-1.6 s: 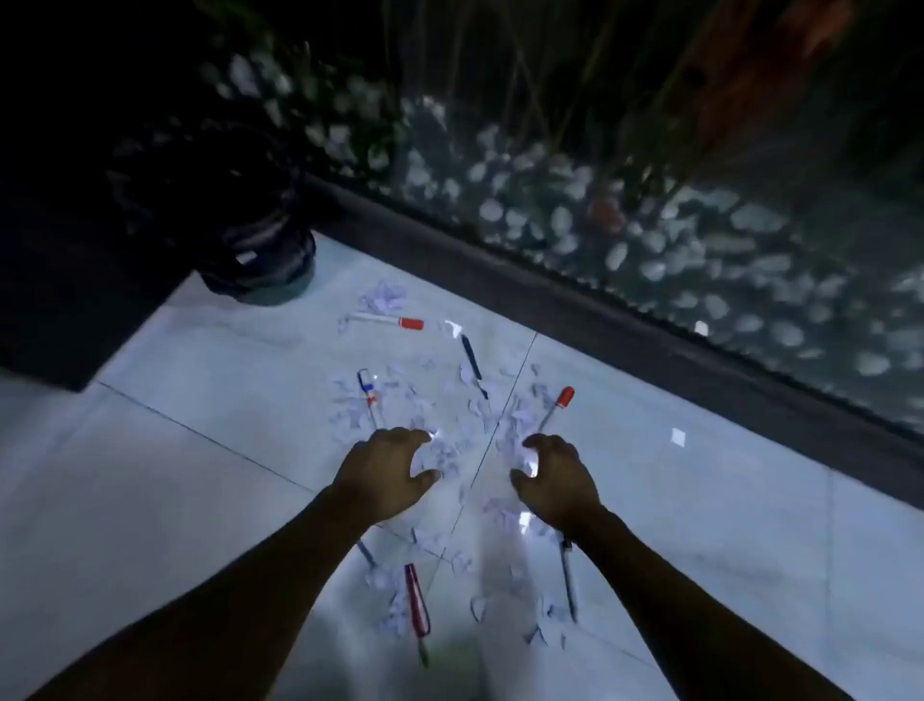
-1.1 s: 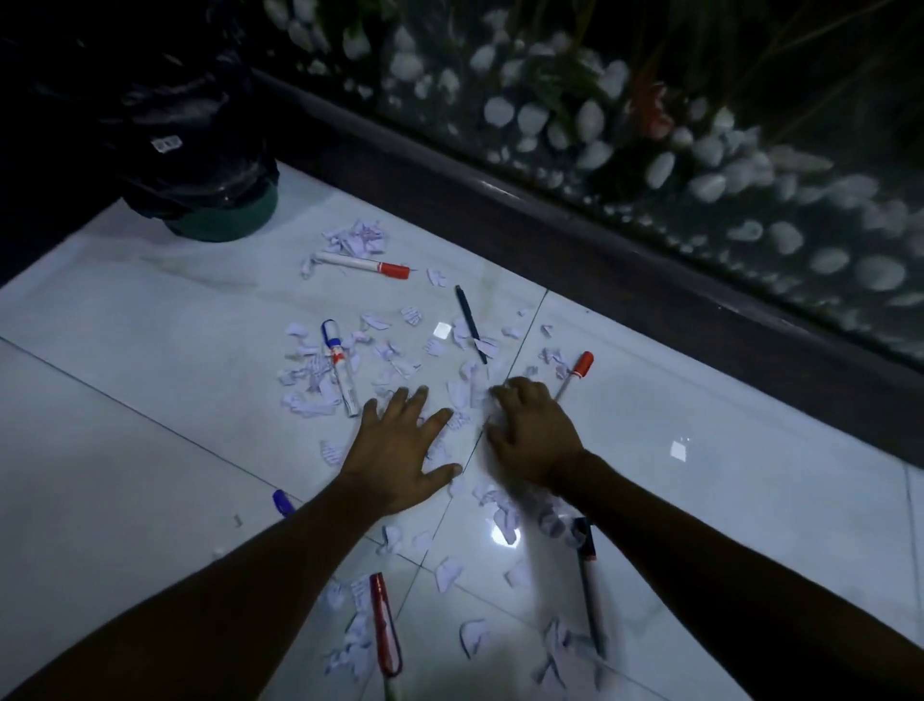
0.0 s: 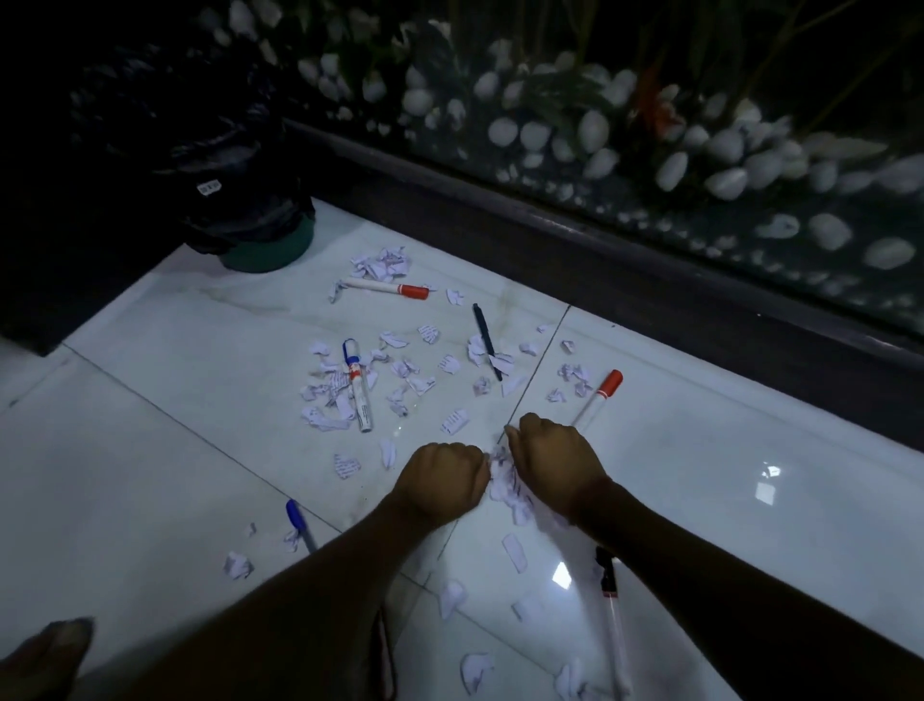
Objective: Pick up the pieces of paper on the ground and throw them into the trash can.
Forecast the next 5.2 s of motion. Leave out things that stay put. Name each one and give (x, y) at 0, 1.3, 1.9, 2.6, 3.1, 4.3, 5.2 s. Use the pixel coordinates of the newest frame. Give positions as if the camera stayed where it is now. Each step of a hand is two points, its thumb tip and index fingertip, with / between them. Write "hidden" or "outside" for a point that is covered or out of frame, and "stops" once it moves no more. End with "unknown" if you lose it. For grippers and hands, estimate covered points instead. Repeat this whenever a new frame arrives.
handful of paper scraps: (455, 480) (126, 49) (161, 65) (131, 52) hidden hidden hidden
handful of paper scraps: (511, 470) (232, 83) (273, 124) hidden hidden hidden hidden
handful of paper scraps: hidden hidden hidden hidden hidden (422, 380) (401, 396)
left hand: (482, 466)/(463, 484) outside/(120, 38) (151, 13)/(170, 70) (141, 58)/(153, 61) (249, 132)/(253, 129) (440, 400)/(439, 347) (407, 391)/(413, 392)
right hand: (516, 447)/(530, 453) outside/(199, 26) (220, 23)/(216, 46) outside/(255, 23) (344, 211)/(330, 227) (451, 429)/(494, 388) (436, 427)/(444, 451)

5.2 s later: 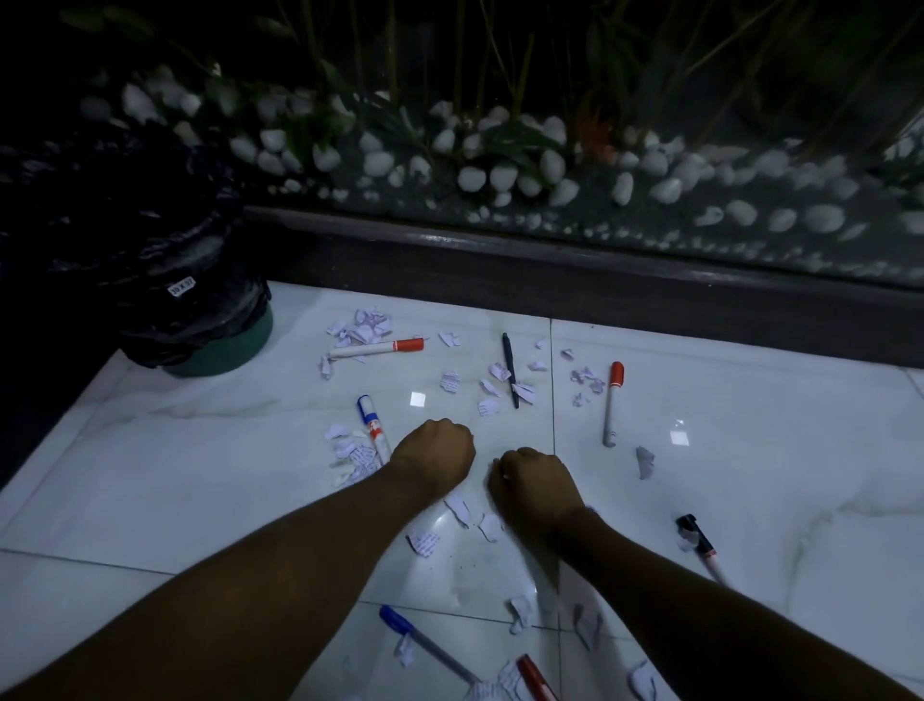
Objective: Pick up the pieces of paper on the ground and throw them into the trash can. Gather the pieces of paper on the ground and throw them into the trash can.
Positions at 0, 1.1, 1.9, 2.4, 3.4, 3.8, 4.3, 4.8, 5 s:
white marker with red cap: (377, 348) (377, 348) (377, 348) (377, 348) (363, 348) (344, 339) (260, 417) (291, 451) (291, 451)
pile of paper scraps: (361, 328) (361, 328) (361, 328) (361, 328) (361, 328) (361, 328) (361, 328) (332, 340) (341, 329)
handful of paper scraps: (440, 451) outside (75, 140) hidden hidden hidden hidden hidden hidden
left hand: (448, 443)/(448, 443) outside (87, 133)/(87, 179) (110, 152)/(103, 154) (319, 410)/(300, 358) (302, 410)/(286, 366) (207, 426)/(206, 396) (307, 396)/(294, 358) (304, 392)/(295, 364)
right hand: (495, 467)/(510, 488) (184, 87)/(176, 119) (101, 101)/(100, 142) (218, 172)/(206, 182) (386, 350)/(381, 343) (366, 351)/(365, 344) (266, 437)/(281, 429) (313, 364)/(322, 329) (322, 359)/(323, 343)

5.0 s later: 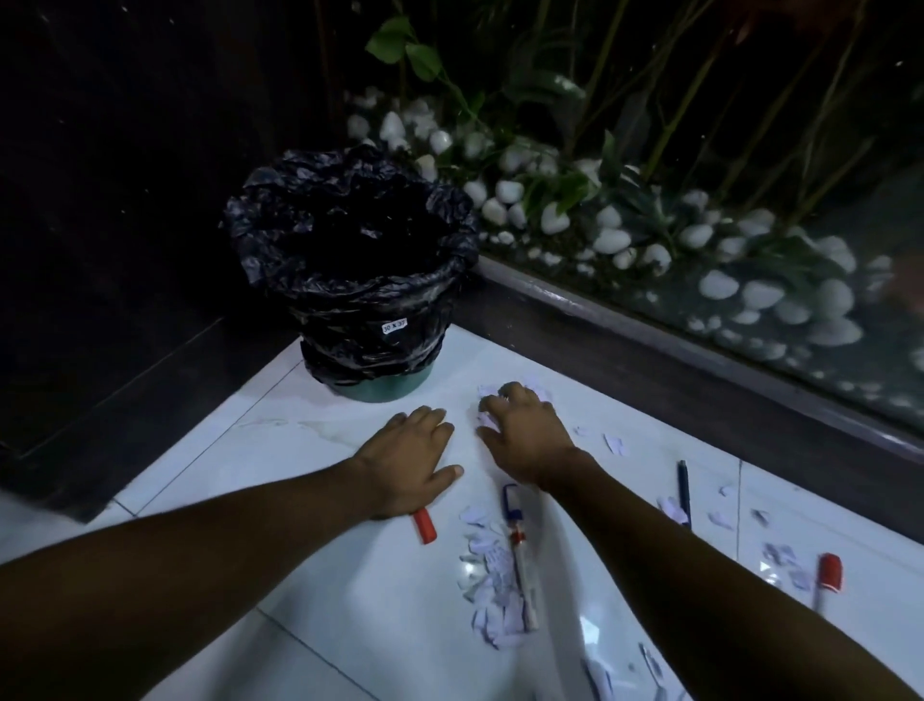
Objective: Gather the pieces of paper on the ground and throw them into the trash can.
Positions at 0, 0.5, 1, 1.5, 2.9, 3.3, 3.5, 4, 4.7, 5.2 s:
white marker with blue cap: (520, 555) (520, 555) (520, 555) (520, 555) (518, 528) (544, 416) (553, 402) (569, 413) stops
pile of paper scraps: (513, 403) (541, 452) (642, 581) stops
left hand: (462, 467)/(449, 422) (473, 440)/(463, 410) (472, 426)/(465, 397) (493, 436)/(484, 402) (466, 486)/(469, 450) (468, 473)/(473, 433) (478, 471)/(482, 432) (462, 497)/(467, 467) (454, 577)/(466, 513) (452, 594)/(475, 532)
right hand: (477, 425)/(479, 405) (526, 448)/(527, 430) (522, 454)/(509, 431) (519, 400)/(519, 372) (517, 529)/(542, 538) (553, 430)/(562, 435) (573, 410)/(573, 406) (535, 561)/(533, 552) (555, 661)/(556, 646) outside/(542, 668)

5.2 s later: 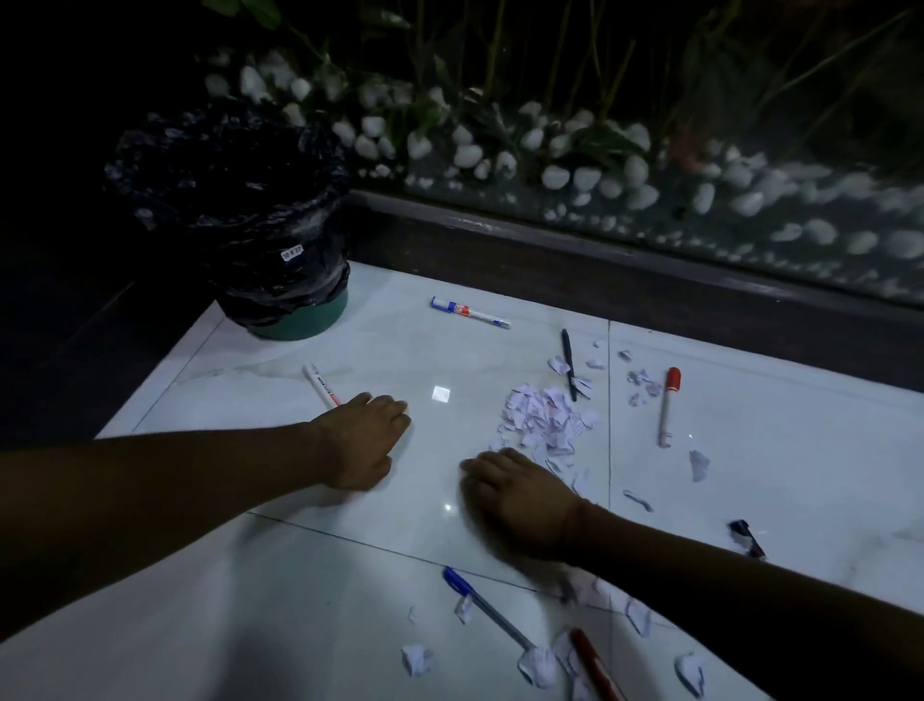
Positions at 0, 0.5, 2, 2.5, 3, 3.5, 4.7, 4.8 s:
black pen: (569, 364) (569, 364) (484, 357) stops
white marker with red cap: (668, 406) (668, 406) (668, 406) (668, 406) (668, 406) (668, 406) (599, 346) (584, 341)
pile of paper scraps: (540, 421) (546, 484) (564, 491) stops
left hand: (393, 455)/(405, 412) (454, 432)/(458, 396) (459, 405)/(452, 394) (526, 405)/(535, 384) (531, 406)/(545, 389) (538, 414)/(562, 385) (583, 416)/(582, 394) (579, 419)/(579, 395)
right hand: (480, 505)/(473, 489) (509, 437)/(504, 402) (507, 358)/(504, 352) (588, 391)/(583, 390) (575, 384)/(579, 376) (599, 394)/(609, 379) (611, 361)/(615, 347) (601, 351)/(602, 336)

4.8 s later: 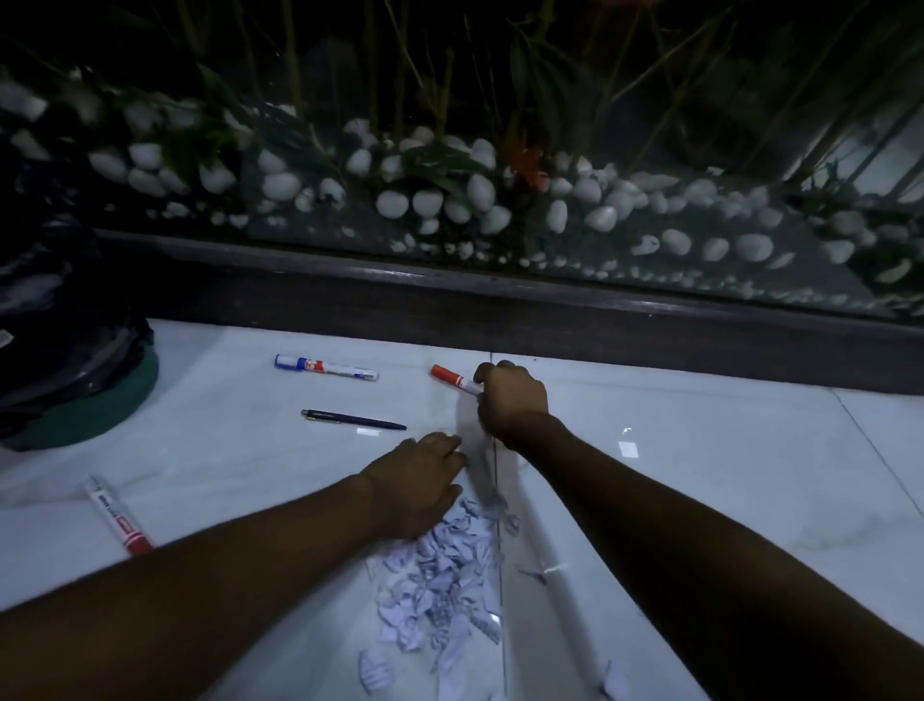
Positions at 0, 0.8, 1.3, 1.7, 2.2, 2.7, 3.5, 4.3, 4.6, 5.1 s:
white marker with black cap: (680, 640) (680, 640) (680, 640) (641, 614) (591, 483) (603, 508) stops
red pen with green end: hidden outside outside outside outside outside outside outside outside (653, 680)
left hand: (458, 484)/(461, 450) (488, 516)/(491, 500) (532, 577)/(535, 537) (562, 598)/(547, 566) (527, 585)/(513, 560) (577, 644)/(568, 610) (505, 642)/(518, 589) outside/(436, 596) outside/(471, 610) outside/(429, 610)
right hand: (480, 394)/(480, 375) (537, 587)/(530, 536) (595, 651)/(593, 595) (682, 679)/(677, 660) (619, 511)/(615, 508) outside (560, 666)/(577, 596) outside outside outside

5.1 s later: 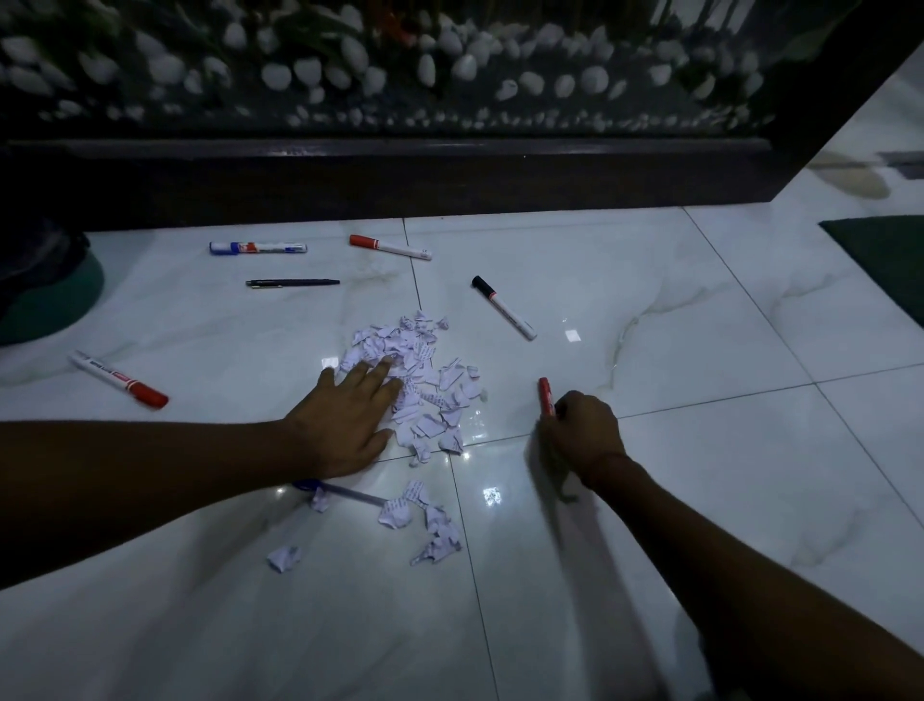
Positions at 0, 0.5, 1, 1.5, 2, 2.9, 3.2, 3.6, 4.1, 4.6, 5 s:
blue ballpoint pen: (344, 491) (341, 491) (361, 437) (565, 382) (570, 396) stops
left hand: (384, 434)/(381, 389) (281, 437)/(302, 385) (294, 431)/(309, 383) (375, 418)/(352, 367) (344, 445)/(325, 389) (229, 470)/(264, 430) (262, 451)/(272, 432) (323, 405)/(332, 384) (387, 363)/(374, 313) (388, 363)/(388, 343) (384, 364)/(371, 372)
right hand: (548, 414)/(560, 423) (371, 478)/(374, 465) (387, 457)/(393, 460) (583, 410)/(582, 416) (442, 513)/(439, 462) (317, 532)/(293, 503) (360, 504)/(334, 465) (382, 410)/(380, 370) (412, 361)/(443, 328) (399, 362)/(405, 342) (403, 358)/(417, 376)

